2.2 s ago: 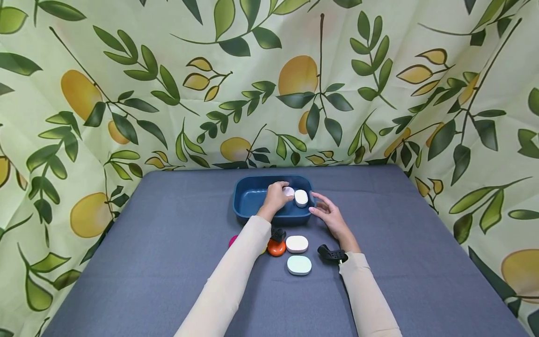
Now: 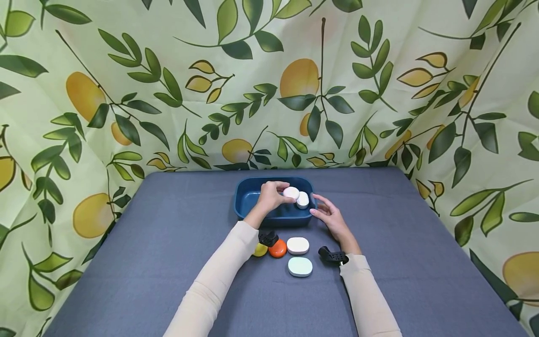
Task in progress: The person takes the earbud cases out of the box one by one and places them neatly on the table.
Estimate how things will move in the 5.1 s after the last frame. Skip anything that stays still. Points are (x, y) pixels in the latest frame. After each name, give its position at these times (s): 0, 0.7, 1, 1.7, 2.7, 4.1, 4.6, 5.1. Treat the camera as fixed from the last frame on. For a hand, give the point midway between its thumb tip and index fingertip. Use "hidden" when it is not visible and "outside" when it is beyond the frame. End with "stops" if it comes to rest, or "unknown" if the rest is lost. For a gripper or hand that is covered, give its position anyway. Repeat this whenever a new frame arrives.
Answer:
round pale pink earbud case: (291, 193) (292, 206) (288, 217) (278, 246) (277, 266) stops
left hand: (295, 193) (296, 207) (291, 217) (283, 250) (282, 270) (283, 264) (292, 238) (303, 207)

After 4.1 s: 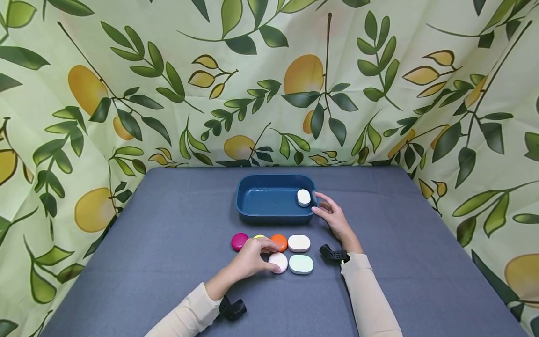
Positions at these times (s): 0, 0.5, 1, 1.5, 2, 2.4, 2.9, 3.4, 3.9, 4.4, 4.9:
white oval earbud case: (303, 198) (303, 198) (303, 198) (303, 198) (303, 197) (304, 200) (303, 204) (303, 208) (298, 205) (294, 203) (287, 206)
left hand: (285, 262) (294, 237) (306, 206) (305, 194) (308, 193) (306, 197) (307, 202) (305, 208) (300, 206) (296, 205) (288, 208)

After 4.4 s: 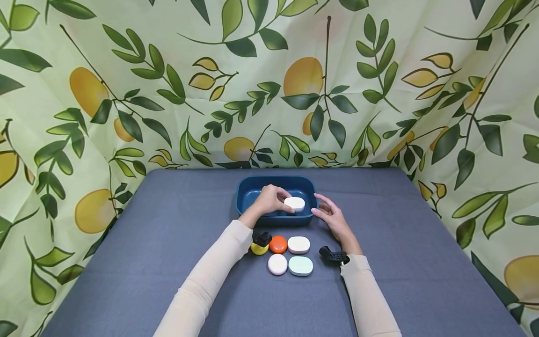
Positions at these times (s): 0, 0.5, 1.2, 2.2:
white oval earbud case: (294, 204) (287, 207) (266, 225) (254, 261)
left hand: (296, 207) (287, 209) (267, 229) (255, 266)

